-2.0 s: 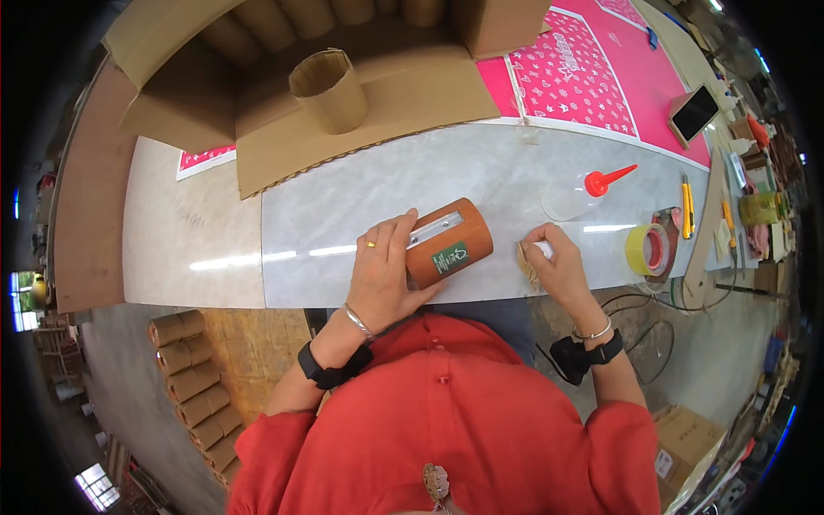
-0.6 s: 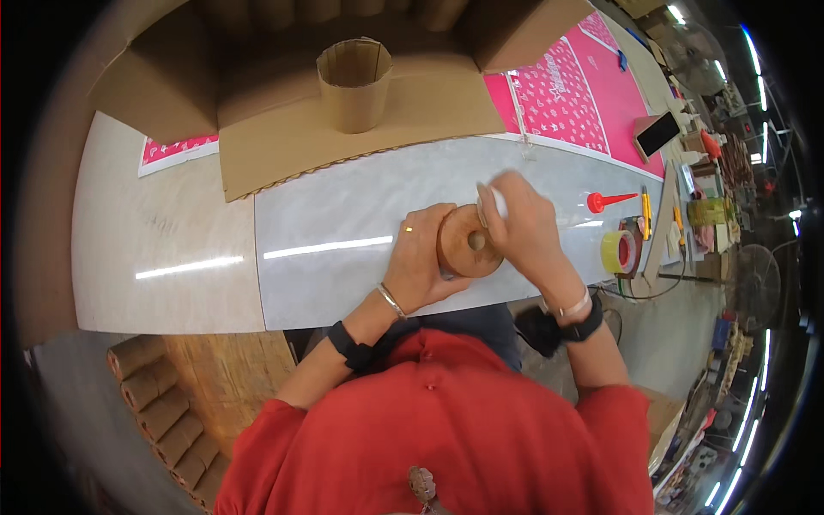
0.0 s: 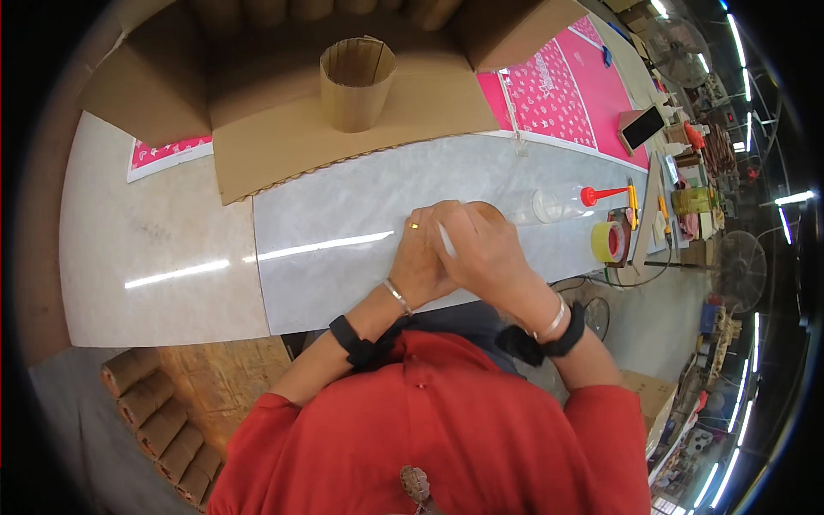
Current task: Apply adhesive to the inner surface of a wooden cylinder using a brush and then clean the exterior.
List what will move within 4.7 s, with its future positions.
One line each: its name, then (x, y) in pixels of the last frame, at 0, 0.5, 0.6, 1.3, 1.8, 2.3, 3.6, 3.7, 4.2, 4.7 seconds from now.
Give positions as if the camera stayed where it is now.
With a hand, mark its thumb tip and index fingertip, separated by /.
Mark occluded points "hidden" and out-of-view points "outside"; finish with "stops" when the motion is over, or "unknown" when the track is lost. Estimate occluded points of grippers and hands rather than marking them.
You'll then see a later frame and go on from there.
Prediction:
wooden cylinder with metal brackets: (482, 216) (451, 251) (463, 236) (446, 232) (455, 231) (466, 208) (456, 242) stops
cardboard sleeve: (357, 84) (357, 84) (357, 84) (357, 84) (357, 84) (357, 84) (379, 245) (384, 249) (379, 260) (394, 258)
stained white cloth: (445, 239) (434, 198) (471, 194) (463, 208) (494, 182) (478, 180) stops
left hand: (467, 265)/(459, 207) (468, 264)/(459, 206) (470, 261)/(454, 202) (462, 258)/(437, 200) (462, 260)/(440, 201) (491, 249)/(439, 173) (332, 246)/(338, 227) (339, 250)/(343, 229) (363, 279)/(354, 245) (376, 275)/(370, 243)
right hand: (436, 231)/(440, 218) (436, 213)/(439, 206) (461, 192)/(470, 184) (453, 214)/(466, 211) (486, 178)/(498, 178) (516, 212)/(495, 188) (476, 238)/(461, 209) (471, 244)/(461, 209) (472, 234)/(460, 203) (464, 246)/(465, 208)

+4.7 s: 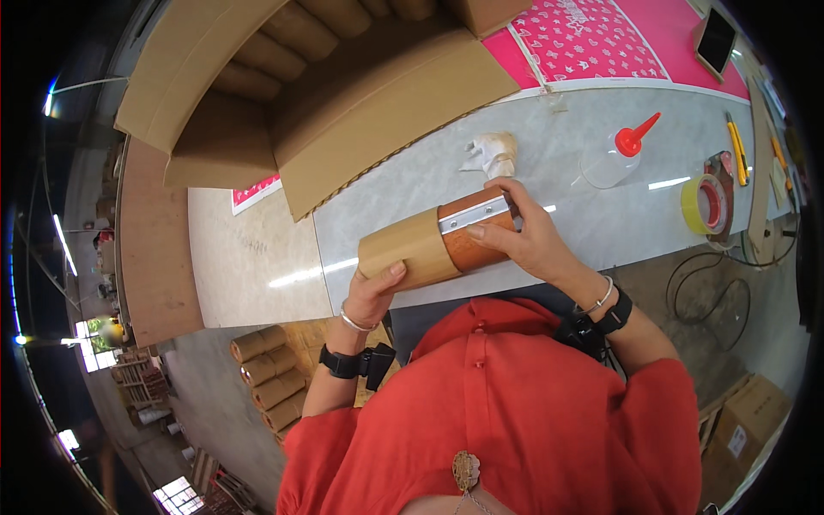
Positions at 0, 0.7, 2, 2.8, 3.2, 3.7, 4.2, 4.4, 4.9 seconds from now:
wooden cylinder with metal brackets: (472, 232) (322, 270) (348, 240) (380, 272) (311, 322) (281, 344) (276, 343) stops
cardboard sleeve: (407, 251) (315, 262) (384, 246) (403, 257) (263, 362) (292, 342) (286, 340) stops
left hand: (398, 267)/(400, 238) (311, 253)/(346, 224) (382, 248)/(382, 231) (451, 253)/(395, 221) (286, 349)/(293, 326) (282, 339)/(300, 327) (289, 346)/(308, 331) (298, 330)/(314, 324) (206, 275)/(218, 269)
right hand: (472, 232)/(486, 189) (365, 280)/(351, 203) (410, 236)/(415, 213) (427, 185)/(425, 186) (372, 260)/(375, 250) (413, 253)/(420, 251) (409, 248)/(423, 249) (406, 250)/(420, 251) (508, 239)/(508, 234)

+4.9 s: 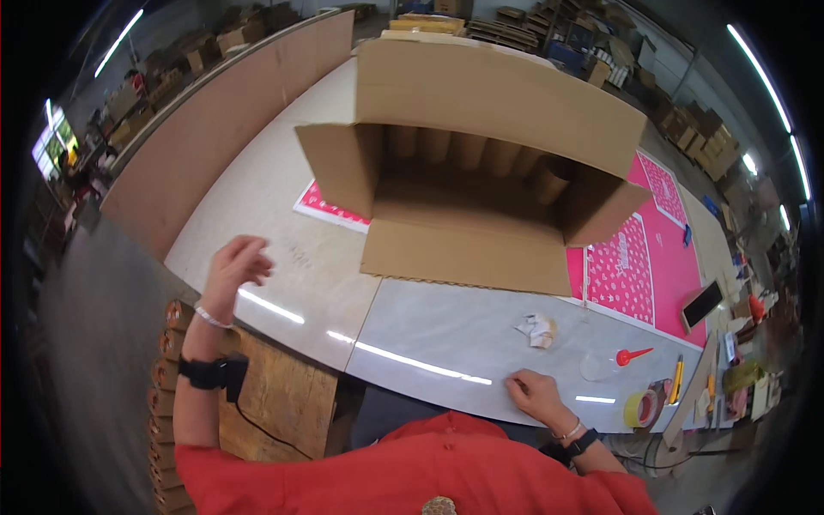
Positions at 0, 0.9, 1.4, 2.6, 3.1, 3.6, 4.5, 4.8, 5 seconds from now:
wooden cylinder with metal brackets: hidden hidden hidden (497, 340) (504, 334) (514, 343) (515, 342) (519, 364) (521, 337)
cardboard sleeve: (551, 182) (548, 189) (490, 281) (511, 318) (519, 310) (525, 332) (525, 344) (531, 367) (531, 341)
left hand: (258, 239)/(266, 244) (536, 190)/(541, 180) (465, 256)/(458, 256) (471, 338)/(456, 344) (484, 327)/(464, 331) (490, 340)/(475, 347) (495, 330)/(484, 338) (493, 365)/(480, 375) (500, 338)/(486, 345)
right hand: (508, 386)/(508, 382) (545, 401)/(548, 400) (547, 392)/(549, 392) (529, 350)/(531, 362) (536, 340)/(540, 352) (552, 352)/(558, 366) (550, 351)/(562, 367) (561, 368)/(571, 387) (556, 340)/(566, 357)

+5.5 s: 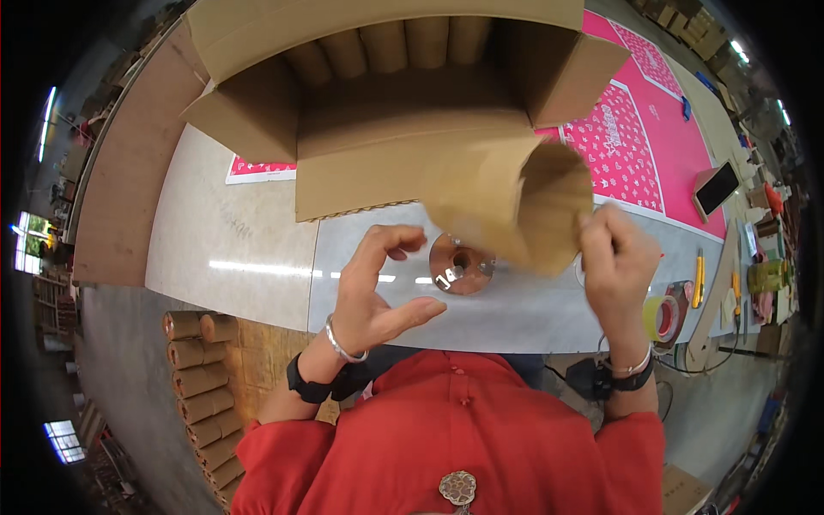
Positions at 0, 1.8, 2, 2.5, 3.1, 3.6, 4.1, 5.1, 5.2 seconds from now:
stained white cloth: (521, 233) (521, 233) (521, 233) (521, 233) (521, 233) (515, 233) (502, 267) (461, 263) (453, 266)
cardboard sleeve: (512, 203) (517, 147) stops
left hand: (440, 301)/(418, 243) (482, 270)/(478, 225) (479, 269)/(471, 222) (477, 267)/(463, 216) (481, 276)/(486, 232) (472, 263)/(471, 226) (480, 300)/(455, 230) (487, 295)/(461, 232) (487, 295)/(460, 232)
right hand: (576, 224)/(585, 245) (508, 242)/(522, 215) (509, 244)/(517, 213) (498, 247)/(516, 216) (500, 246)/(513, 216) (496, 247)/(511, 217) (507, 270)/(506, 251) (503, 240)/(502, 227) (499, 248)/(499, 231)

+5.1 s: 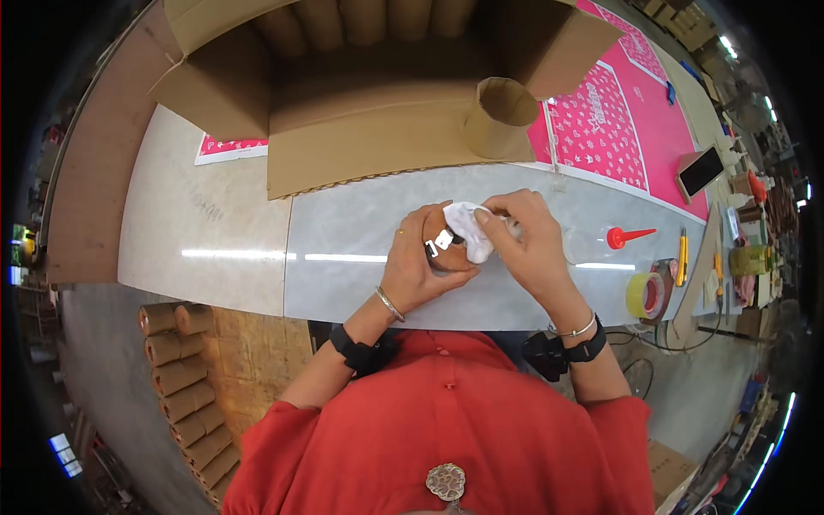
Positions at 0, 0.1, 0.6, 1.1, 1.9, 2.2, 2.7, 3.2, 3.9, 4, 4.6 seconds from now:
stained white cloth: (474, 229) (473, 226) (514, 210) (485, 233) (445, 220) (414, 234) (437, 189) (478, 169) (468, 235) (469, 233) (516, 219)
right hand: (489, 213)/(488, 200) (486, 221)/(485, 203) (503, 213)/(502, 182) (491, 249)/(483, 215) (459, 234)/(456, 221) (431, 235)/(430, 226) (445, 204)/(448, 193) (475, 172)/(485, 165) (474, 238)/(481, 235) (474, 241)/(481, 242) (515, 216)/(523, 217)

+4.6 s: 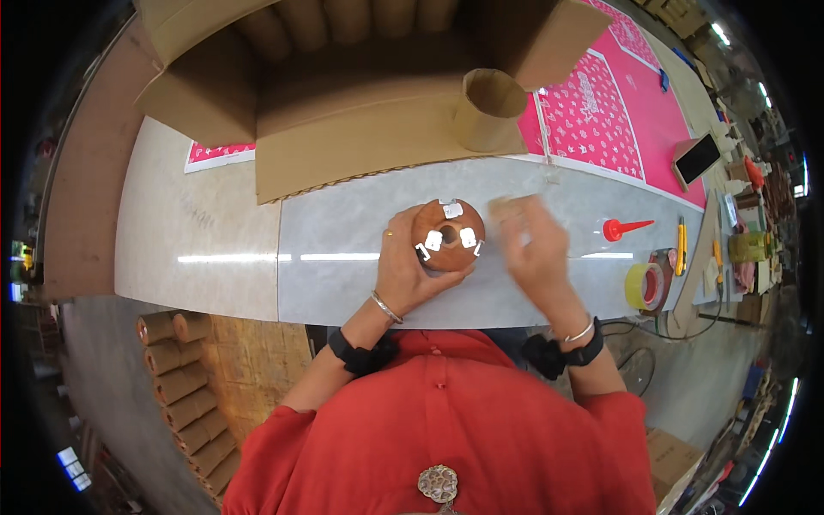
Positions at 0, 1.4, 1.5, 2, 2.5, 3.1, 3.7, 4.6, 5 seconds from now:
stained white cloth: (505, 212) (502, 204) (504, 207) (439, 256) (440, 248) (504, 202) (473, 193) (423, 180) (468, 175)
wooden cylinder with metal brackets: (448, 234) (456, 240) (456, 240) (467, 231) (463, 230) (463, 243) (454, 232) (396, 230) (419, 231)
left hand: (465, 266)/(430, 206) (451, 285)/(422, 214) (451, 284)/(427, 213) (459, 285)/(427, 216) (458, 282)/(427, 216) (464, 295)/(432, 216) (439, 279)/(421, 211) (410, 265)/(399, 203) (416, 273)/(397, 203)
right hand: (505, 209)/(513, 210) (501, 196)/(509, 207) (506, 199)/(511, 210) (440, 254)/(448, 249) (456, 235)/(473, 237) (501, 204)/(510, 204) (424, 230)/(439, 218) (413, 221)/(422, 197) (458, 202)/(467, 188)

